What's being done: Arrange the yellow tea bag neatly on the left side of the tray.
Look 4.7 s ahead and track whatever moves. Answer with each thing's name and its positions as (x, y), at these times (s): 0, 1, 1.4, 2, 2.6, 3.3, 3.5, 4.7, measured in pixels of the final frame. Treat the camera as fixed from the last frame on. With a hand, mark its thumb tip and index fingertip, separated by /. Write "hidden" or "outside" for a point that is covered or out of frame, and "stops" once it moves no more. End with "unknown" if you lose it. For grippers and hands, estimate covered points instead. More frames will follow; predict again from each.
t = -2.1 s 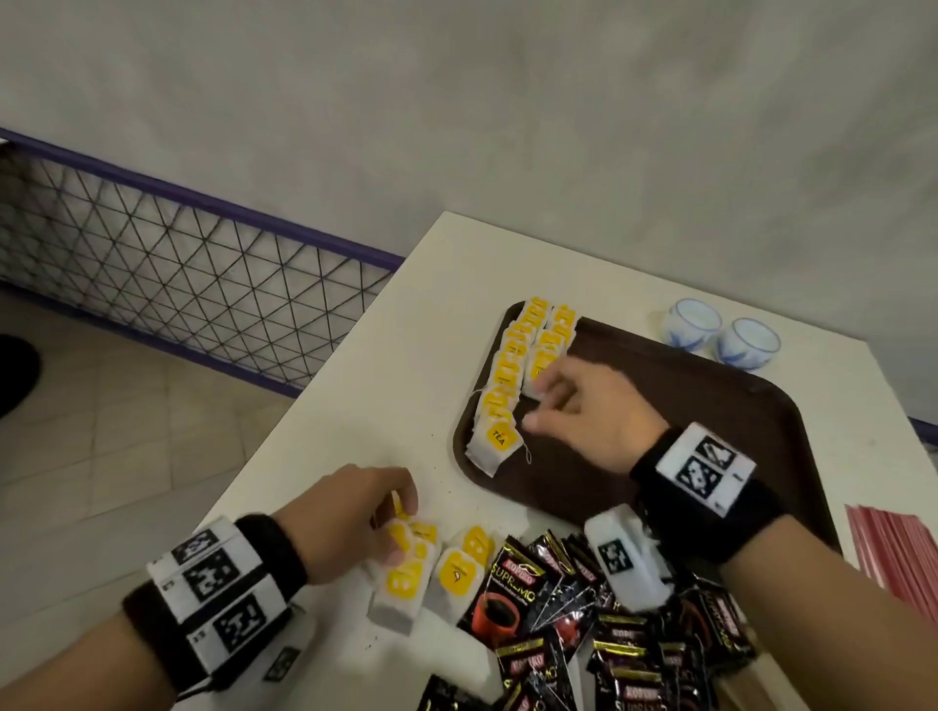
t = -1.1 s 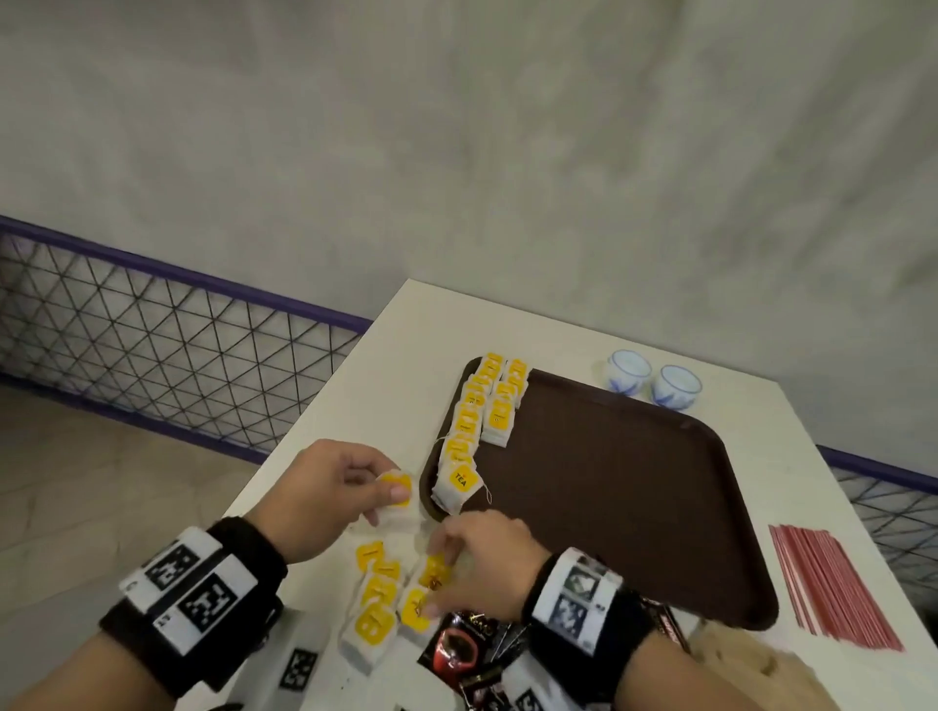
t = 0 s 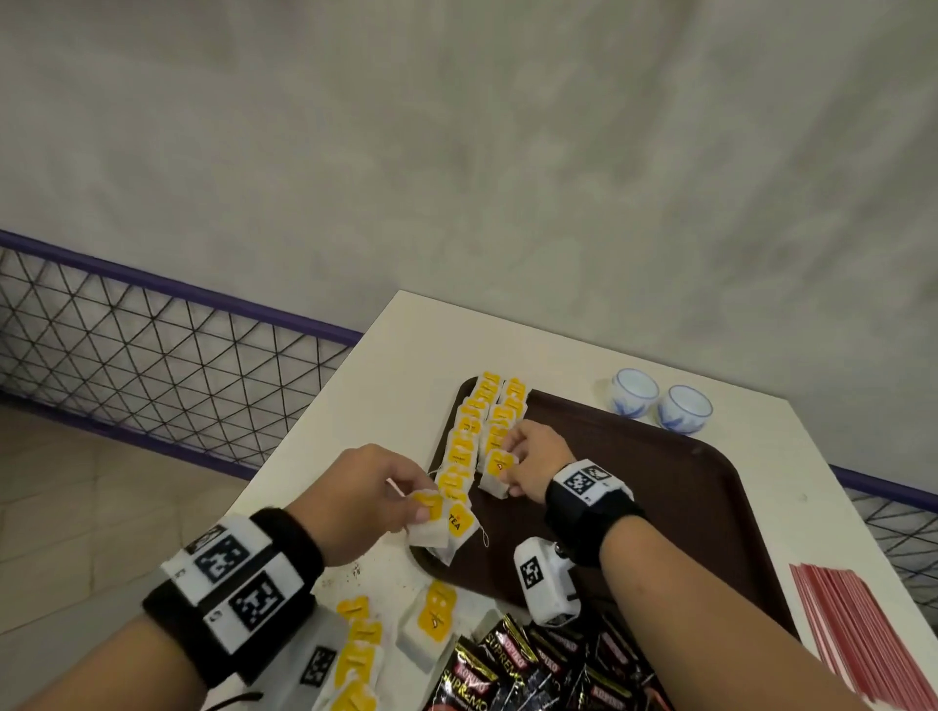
yellow tea bag: (428, 516) (494, 462) stops
yellow tea bag: (498, 471) (497, 444) (497, 444) (497, 444) (497, 444) (497, 444) (497, 444) hidden
yellow tea bag: (432, 619) (432, 619) (432, 619) (414, 612) (452, 549) (509, 489) (535, 482) (492, 481)
yellow tea bag: (355, 610) (355, 610) (355, 610) (358, 651) (425, 576) (448, 580) (418, 588) (490, 541)
left hand: (429, 511)/(439, 505) (494, 458)/(489, 431) (380, 592)/(384, 552) (364, 677)/(359, 658) (431, 577)/(427, 565) (456, 589)/(461, 565) (427, 593)/(428, 592) (479, 535)/(461, 497)
right hand: (508, 476)/(503, 455) (486, 490)/(507, 476) (471, 547)/(474, 521) (434, 612)/(425, 603) (438, 569)/(438, 549) (517, 487)/(519, 483) (539, 477)/(539, 476) (493, 552)/(488, 521)

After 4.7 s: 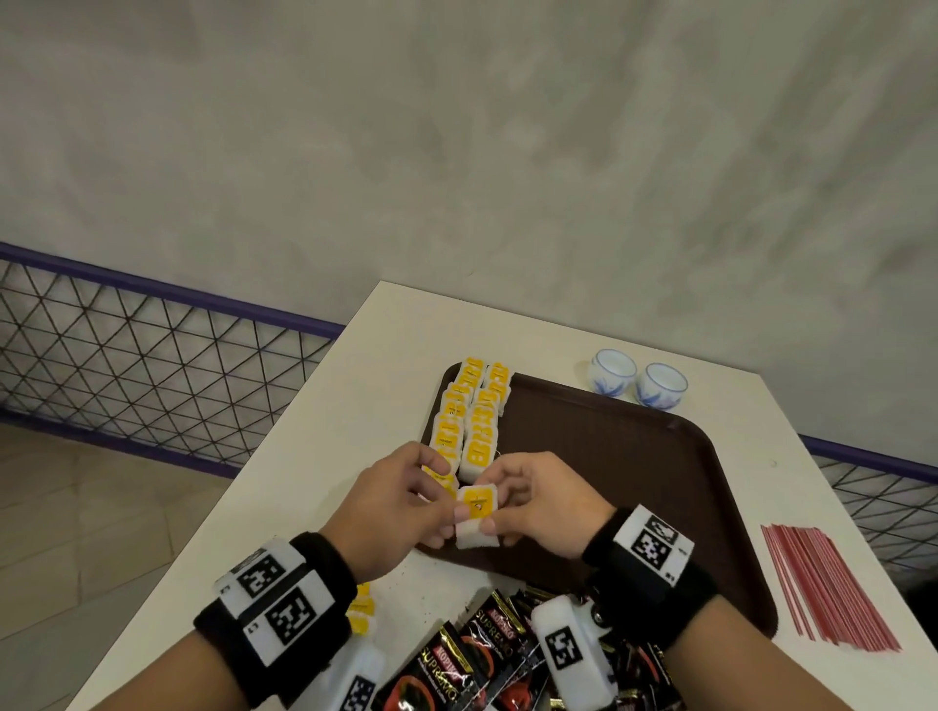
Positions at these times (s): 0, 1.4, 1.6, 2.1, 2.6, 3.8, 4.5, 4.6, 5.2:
yellow tea bag: (478, 515) (478, 474) (478, 474) (478, 474) (478, 474) hidden hidden hidden hidden
yellow tea bag: hidden (431, 557) (462, 554) (521, 504) (486, 486) hidden hidden hidden hidden
yellow tea bag: hidden (403, 531) (432, 519) (393, 533) (399, 526) (507, 497) (472, 503) stops
left hand: (467, 510)/(448, 474) (431, 559)/(409, 554) (457, 540)/(448, 542) (414, 540)/(398, 537) (412, 528)/(401, 535) (495, 484)/(476, 462) (451, 503)/(425, 489) (460, 518)/(426, 491) (432, 490)/(410, 502)
right hand: (481, 525)/(475, 497) (453, 521)/(447, 511) (466, 509)/(451, 501) (520, 508)/(523, 494) (494, 481)/(488, 469) (503, 514)/(506, 489) (475, 520)/(482, 490) (474, 519)/(485, 488) (476, 511)/(485, 484)

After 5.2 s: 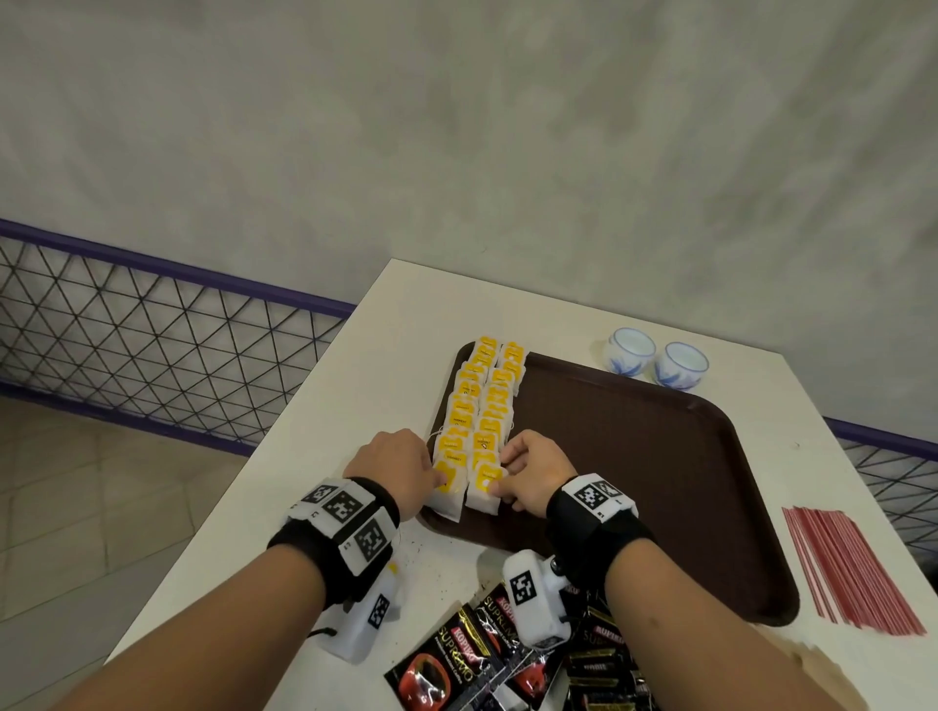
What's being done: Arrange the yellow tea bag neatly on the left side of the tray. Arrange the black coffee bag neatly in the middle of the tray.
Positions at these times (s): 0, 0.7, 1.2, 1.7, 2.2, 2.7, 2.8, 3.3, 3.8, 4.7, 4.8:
yellow tea bag: hidden (376, 552) (377, 553) (457, 510) (496, 488) (494, 466) (492, 465) (491, 470) (491, 470) hidden hidden
yellow tea bag: (378, 589) (378, 589) (386, 578) (471, 531) (520, 518) (502, 505) (496, 504) (493, 504) (484, 501) stops
left hand: (447, 470)/(425, 481) (385, 556)/(365, 502) (387, 576)/(375, 557) (464, 538)/(456, 505) (473, 483)/(493, 478) (471, 478)/(481, 473) (473, 482)/(478, 473) (470, 494)/(475, 480) (438, 479)/(420, 457) outside outside
right hand: (491, 490)/(501, 464) (502, 467)/(517, 446) (372, 599)/(395, 568) (478, 535)/(498, 535) (529, 522)/(537, 513) (509, 520)/(516, 500) (502, 521)/(508, 498) (482, 523)/(495, 496) (485, 517)/(508, 474) outside outside

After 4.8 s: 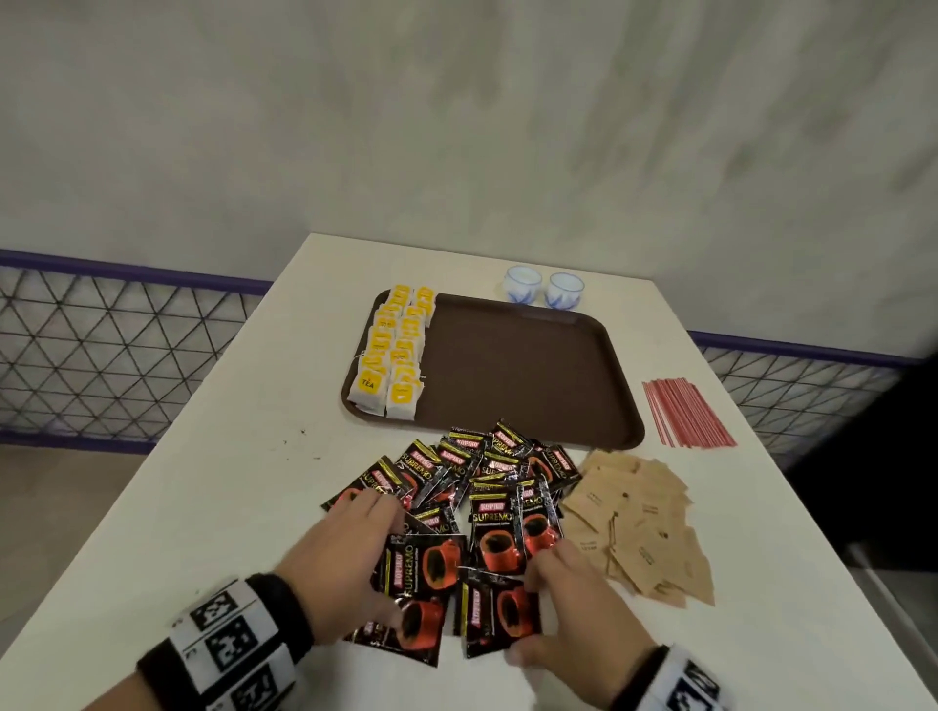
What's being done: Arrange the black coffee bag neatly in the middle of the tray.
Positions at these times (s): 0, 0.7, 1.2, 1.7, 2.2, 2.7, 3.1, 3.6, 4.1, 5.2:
black coffee bag: (427, 564) (430, 542) (428, 475) (473, 326) (452, 295) (448, 303) (455, 290) stops
black coffee bag: (501, 610) (501, 548) (471, 451) (499, 318) (467, 296) (468, 301) (451, 309) stops
black coffee bag: hidden hidden hidden hidden hidden hidden hidden hidden (517, 454) (486, 338)
black coffee bag: hidden hidden hidden hidden hidden hidden hidden hidden (427, 447) (406, 332)
left hand: (420, 605)/(413, 523) (405, 562)/(414, 495) (425, 483)/(452, 415) (428, 331)/(431, 235) (338, 351)/(319, 274) (339, 359)/(335, 283) (336, 368)/(334, 290) (361, 376)/(362, 337) (453, 456)/(439, 401) (408, 318)/(398, 308)
right hand: (495, 649)/(512, 583) (510, 547)/(515, 542) (478, 457)/(502, 460) (503, 329)/(515, 321) (470, 302)/(478, 297) (471, 303)/(476, 299) (453, 313)/(466, 302) (462, 322)/(470, 313) (509, 490)/(509, 435) (505, 315)/(508, 304)

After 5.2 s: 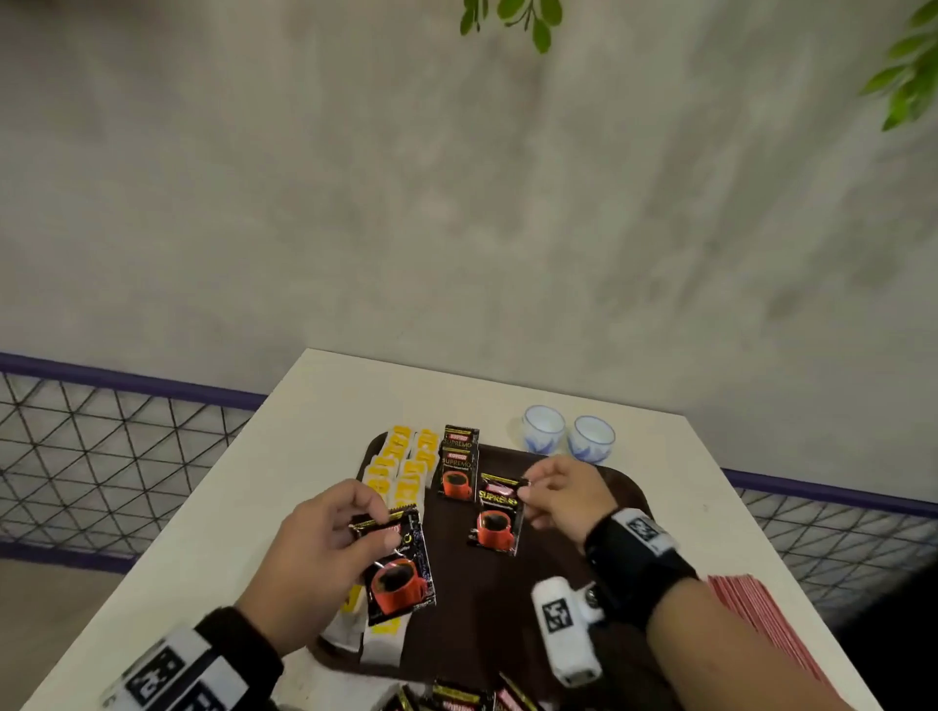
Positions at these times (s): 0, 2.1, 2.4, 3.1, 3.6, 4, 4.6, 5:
black coffee bag: (498, 515) (458, 464) (458, 464) hidden hidden hidden hidden hidden
black coffee bag: (394, 564) hidden hidden (455, 482) stops
black coffee bag: hidden hidden hidden hidden outside outside (507, 596) (455, 513)
black coffee bag: hidden hidden hidden hidden hidden hidden outside (372, 690)

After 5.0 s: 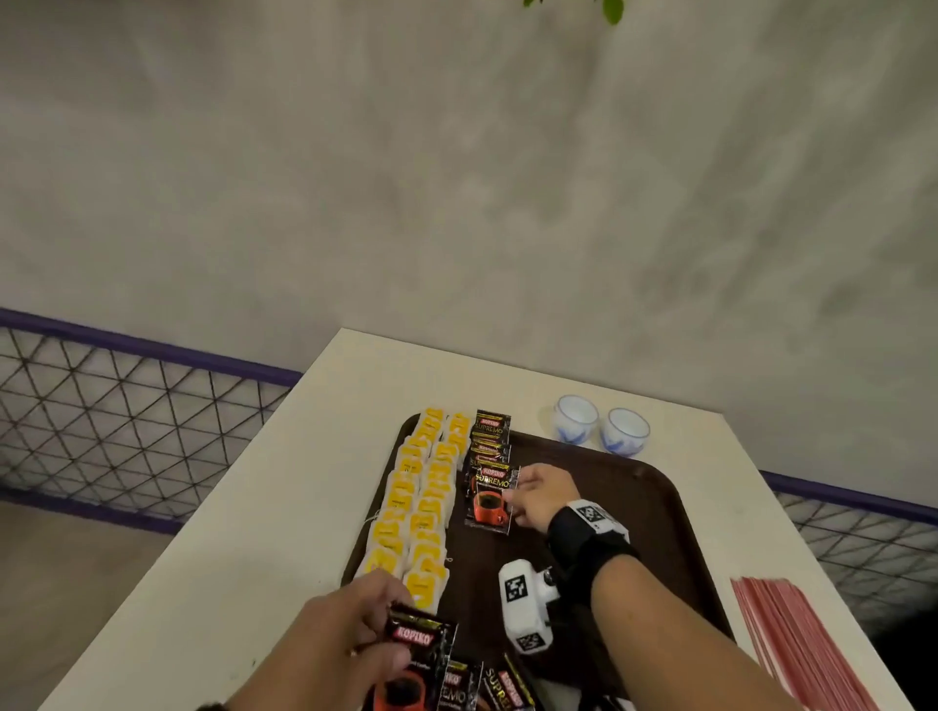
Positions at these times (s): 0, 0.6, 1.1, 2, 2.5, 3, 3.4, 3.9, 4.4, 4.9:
black coffee bag: (490, 498) (491, 458) (491, 458) hidden hidden hidden hidden hidden hidden hidden
black coffee bag: (409, 663) (485, 504) (479, 513) (480, 493) stops
black coffee bag: hidden hidden hidden outside outside (447, 630) (493, 533) (479, 525) (479, 525) hidden
black coffee bag: hidden hidden hidden outside outside outside (610, 672) (579, 636) (483, 551) (485, 556)
left hand: (402, 665)/(411, 633) (473, 486)/(483, 460) (457, 478)/(450, 450) outside (409, 680)/(413, 679) (426, 582)/(458, 596) (489, 497)/(523, 476) (506, 470)/(518, 421) (359, 497)/(359, 448) (491, 571)/(479, 520)
right hand: (506, 496)/(513, 483) (512, 482)/(508, 485) (501, 512)/(507, 503) outside outside (559, 698)/(564, 684) (625, 668)/(621, 634) (588, 629)/(590, 592) (488, 541)/(503, 523) (482, 539)/(503, 518)

